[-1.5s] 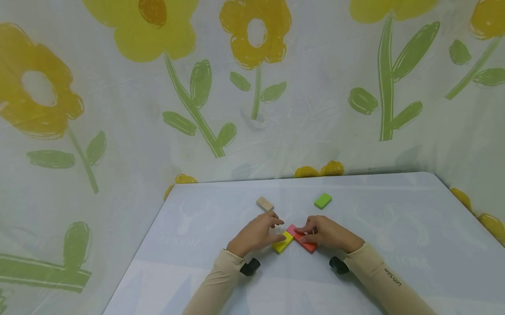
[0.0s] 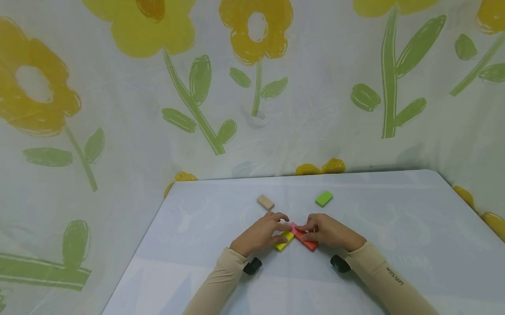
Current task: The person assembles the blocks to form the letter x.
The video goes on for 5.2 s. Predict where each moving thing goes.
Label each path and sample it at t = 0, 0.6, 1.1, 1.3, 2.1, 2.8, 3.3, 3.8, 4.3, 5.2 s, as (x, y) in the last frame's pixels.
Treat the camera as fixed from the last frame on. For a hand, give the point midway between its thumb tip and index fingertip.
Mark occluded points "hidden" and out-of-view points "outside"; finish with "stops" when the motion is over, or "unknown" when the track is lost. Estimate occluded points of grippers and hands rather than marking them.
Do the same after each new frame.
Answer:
right hand: (297, 236) (298, 236) (299, 236) (299, 235) (297, 235) (311, 215) (326, 202) (328, 200) (325, 200) (324, 204)

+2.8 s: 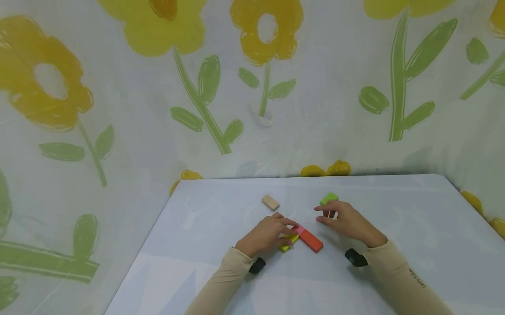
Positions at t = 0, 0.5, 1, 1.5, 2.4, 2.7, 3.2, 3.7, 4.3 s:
green rectangular block: (329, 199) (329, 199) (329, 199) (329, 200) (330, 201) (331, 203) (330, 204) (327, 207) (323, 210)
right hand: (316, 216) (332, 203) (334, 202) (330, 202) (330, 206) (330, 207) (329, 208) (326, 210) (322, 213)

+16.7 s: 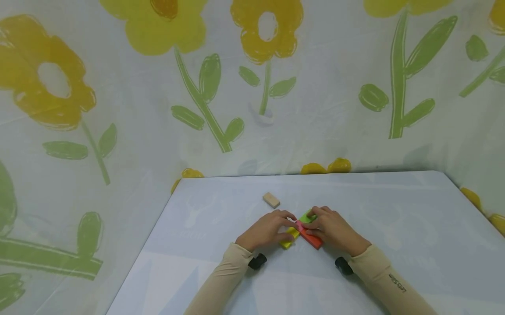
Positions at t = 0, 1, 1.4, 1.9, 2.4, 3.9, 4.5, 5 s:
left hand: (295, 236) (288, 226) (288, 227) (286, 222) (271, 203) (271, 201) (271, 204) (272, 205)

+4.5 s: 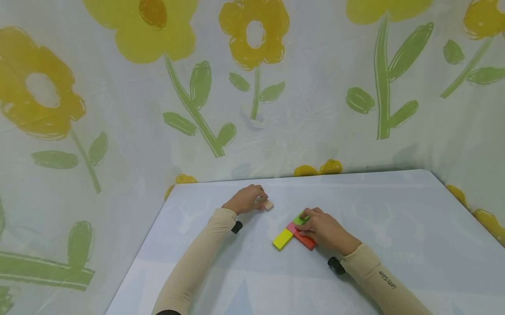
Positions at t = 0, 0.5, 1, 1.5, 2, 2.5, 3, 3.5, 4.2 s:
plain wooden block: (266, 203) (266, 204) (267, 205) (267, 206) (267, 208) (268, 209) (271, 212) (272, 214) (275, 216)
left hand: (264, 206) (265, 207) (265, 209) (265, 210) (265, 212) (265, 214) (269, 216) (271, 216) (274, 219)

